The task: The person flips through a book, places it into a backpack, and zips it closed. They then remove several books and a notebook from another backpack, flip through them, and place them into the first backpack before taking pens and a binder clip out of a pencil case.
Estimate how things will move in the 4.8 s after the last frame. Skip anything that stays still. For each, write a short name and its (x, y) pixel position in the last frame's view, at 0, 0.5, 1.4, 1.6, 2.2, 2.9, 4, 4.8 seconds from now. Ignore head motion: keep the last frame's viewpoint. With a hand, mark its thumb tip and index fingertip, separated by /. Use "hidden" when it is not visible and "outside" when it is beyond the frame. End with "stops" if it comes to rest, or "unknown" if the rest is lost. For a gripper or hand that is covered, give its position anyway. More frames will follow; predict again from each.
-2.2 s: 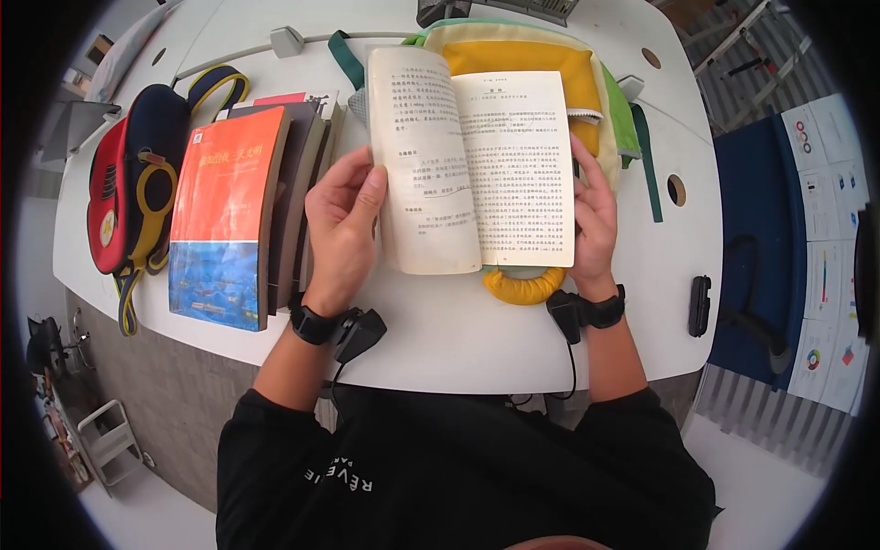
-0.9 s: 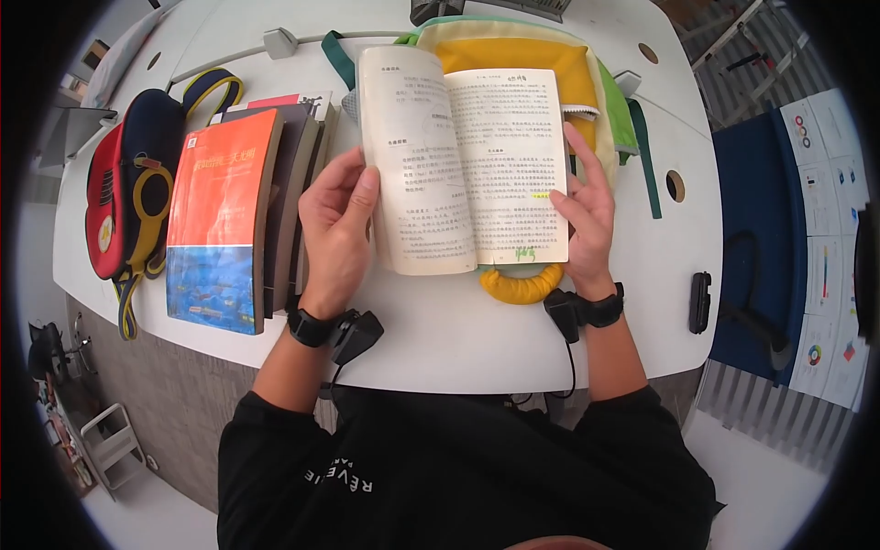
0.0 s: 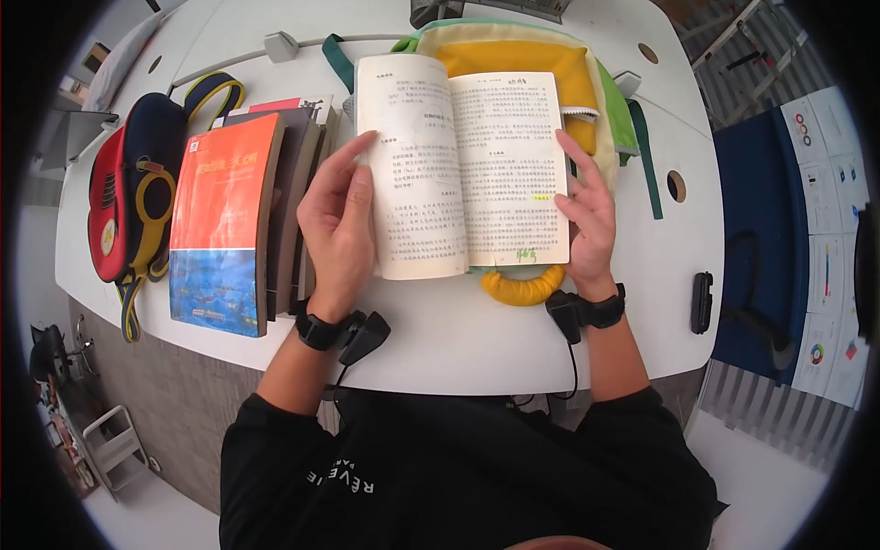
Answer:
left hand: (370, 167)/(369, 134) (394, 173)/(357, 126) (399, 184)/(401, 193) (398, 181)/(400, 191) (384, 173)/(400, 194) (390, 182)/(398, 185) (382, 173)/(397, 189) (376, 177)/(392, 195)

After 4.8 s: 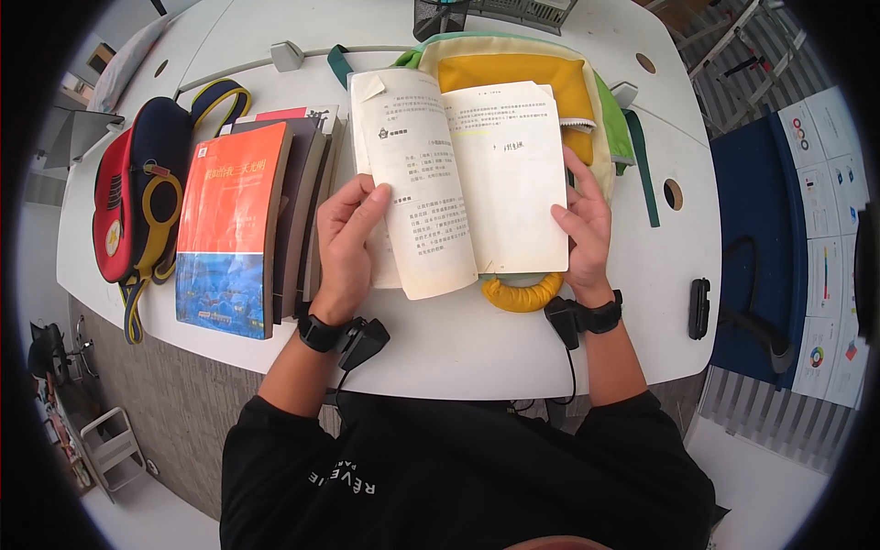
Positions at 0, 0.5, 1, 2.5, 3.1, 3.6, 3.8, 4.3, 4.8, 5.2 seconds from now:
left hand: (380, 187)/(396, 204) (404, 190)/(404, 200) (392, 189)/(401, 202) (390, 207)/(418, 194) (409, 196)/(387, 133) (405, 195)/(359, 131) (407, 200)/(364, 132) (403, 188)/(362, 131) (404, 198)/(366, 131) (397, 212)/(361, 129)

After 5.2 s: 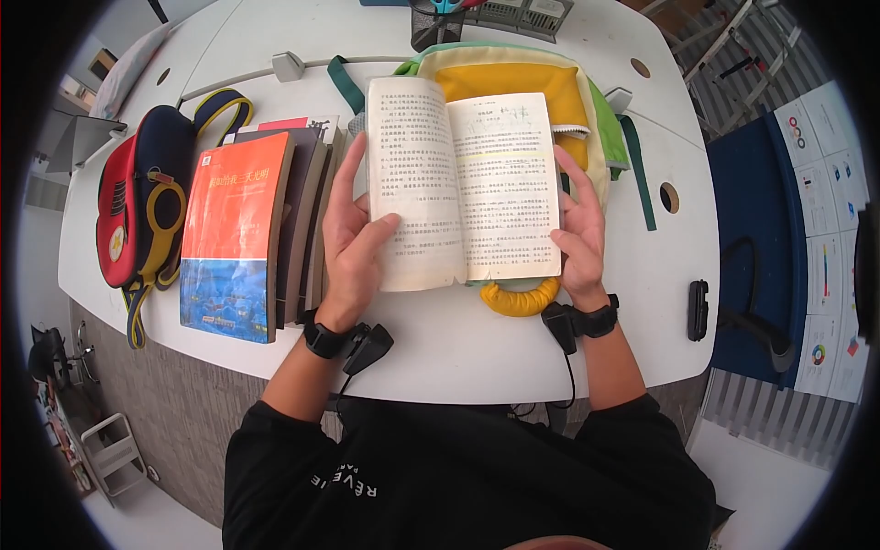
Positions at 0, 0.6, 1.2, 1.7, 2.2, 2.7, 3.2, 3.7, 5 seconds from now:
worn white paperback book: (462, 186) (467, 185) (493, 186) (491, 185) (491, 165) (499, 175) (495, 177) stops
left hand: (395, 219)/(360, 139) (412, 232)/(375, 144) (459, 291)/(498, 251) (457, 268)/(473, 224) (444, 243)/(443, 201) (455, 251)/(427, 188) (453, 250)/(432, 196) (440, 277)/(429, 212) (217, 319)/(196, 282)
right hand: (557, 231)/(558, 153) (547, 221)/(552, 156) (563, 211)/(561, 151) (550, 218)/(558, 155) (547, 212)/(555, 152) (554, 226)/(539, 191) (561, 211)/(556, 167) (554, 210)/(553, 164) (587, 221)/(587, 182)

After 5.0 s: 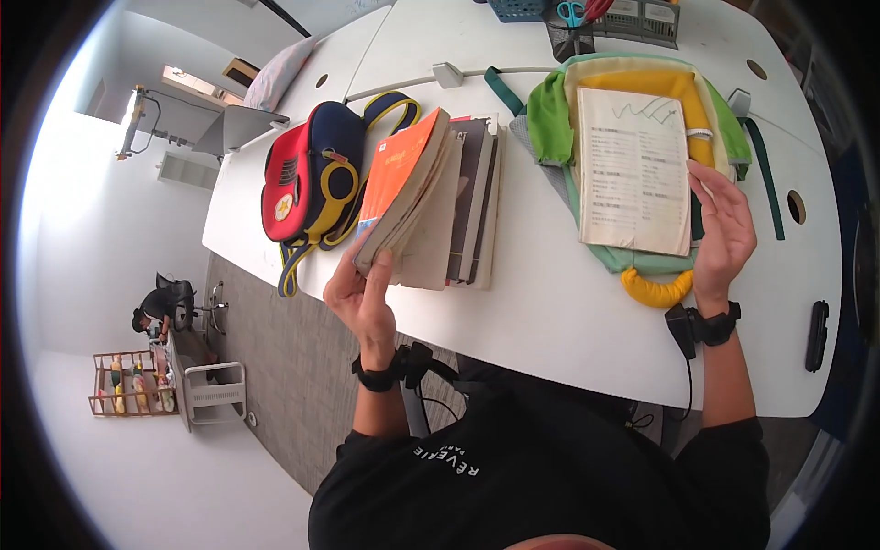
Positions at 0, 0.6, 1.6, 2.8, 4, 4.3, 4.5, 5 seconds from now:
orange and blue paperback book: (401, 190) (349, 170) (363, 141) (643, 173) (604, 180) (607, 180) (616, 179) (626, 185)
left hand: (386, 255)/(373, 225) (323, 231)/(324, 216) (345, 236)/(331, 212) (656, 234)/(642, 222) (517, 196)/(516, 162) (588, 237)/(526, 156) (558, 224)/(533, 169) (586, 243)/(608, 218)
right hand: (711, 209)/(707, 171) (705, 205)/(701, 170) (696, 203)/(681, 161) (694, 211)/(657, 180) (683, 204)/(651, 182) (682, 211)/(650, 187) stops

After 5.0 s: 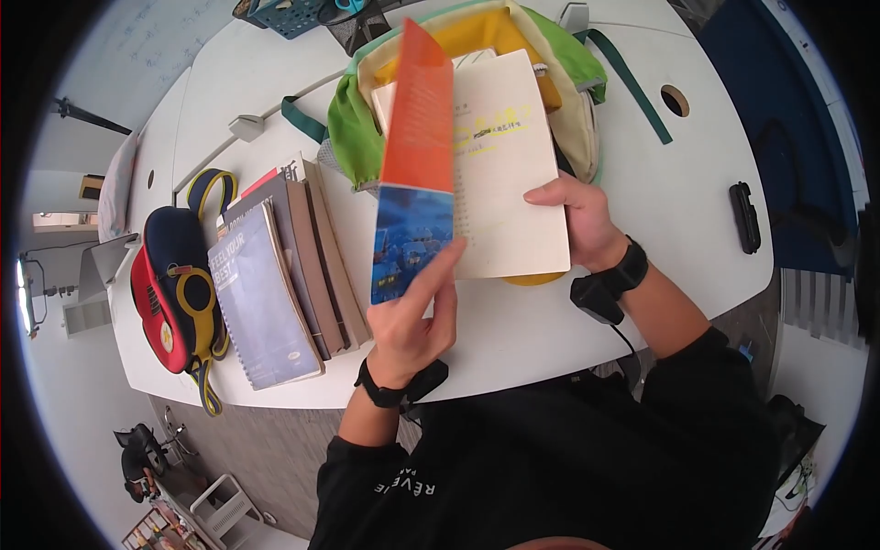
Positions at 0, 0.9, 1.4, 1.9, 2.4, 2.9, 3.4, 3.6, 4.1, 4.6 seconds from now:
orange and blue paperback book: (461, 172) (417, 149) (426, 151) (420, 157) (418, 157) (423, 155) (453, 167) (448, 164) (425, 188) (400, 170)
left hand: (433, 272)/(443, 239) (439, 255)/(378, 198) (445, 261)/(400, 208) (436, 259)/(390, 208) (429, 259)/(388, 208) (431, 255)/(395, 203) (459, 258)/(457, 218) (458, 259)/(456, 219) (413, 246)/(401, 224) (363, 244)/(337, 222)
right hand: (534, 190)/(486, 164) (527, 149)/(483, 145) (534, 140)/(482, 141) (535, 141)/(484, 140) (536, 146)/(486, 143) (537, 154)/(487, 148) (530, 161)/(480, 151) (516, 180)/(472, 149) (510, 191)/(475, 147) (506, 188)/(474, 144)

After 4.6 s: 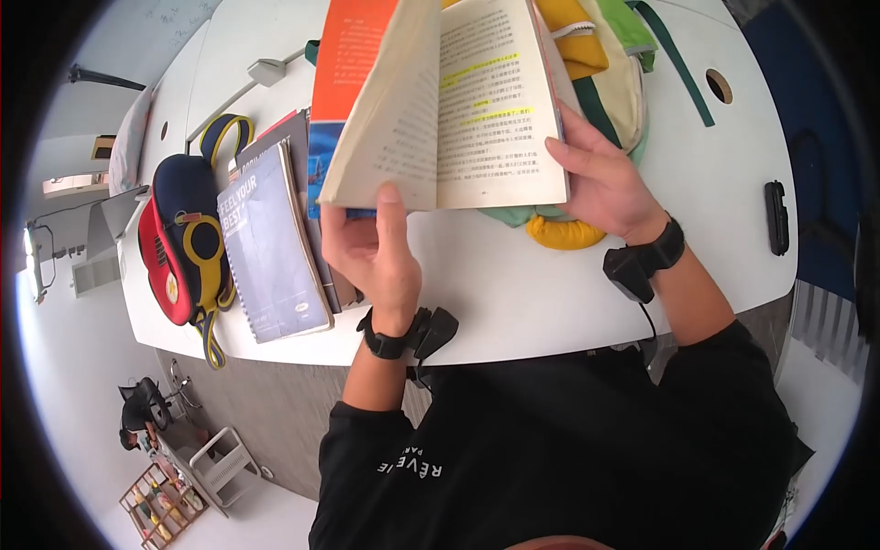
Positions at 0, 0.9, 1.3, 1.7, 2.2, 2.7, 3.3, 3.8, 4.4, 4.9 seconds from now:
orange and blue paperback book: (437, 110) (466, 104) (457, 92) (422, 103) (419, 103) (425, 109) (419, 107) (427, 99) (430, 107) (433, 104)
left hand: (389, 188)/(361, 162) (496, 218)/(438, 141) (452, 206)/(411, 146) (340, 195)/(325, 171) (299, 215)/(326, 190) (323, 212)/(360, 210) (316, 219)/(323, 180) (334, 217)/(360, 220) (357, 223)/(381, 228) (360, 222)/(383, 227)
right hand: (553, 141)/(518, 92) (558, 128)/(514, 96) (548, 151)/(511, 98) (545, 155)/(513, 99) (545, 157)/(513, 105) (556, 134)/(515, 107) (533, 175)/(497, 120) (564, 139)/(560, 53) (572, 118)/(537, 75) (561, 139)/(547, 61)

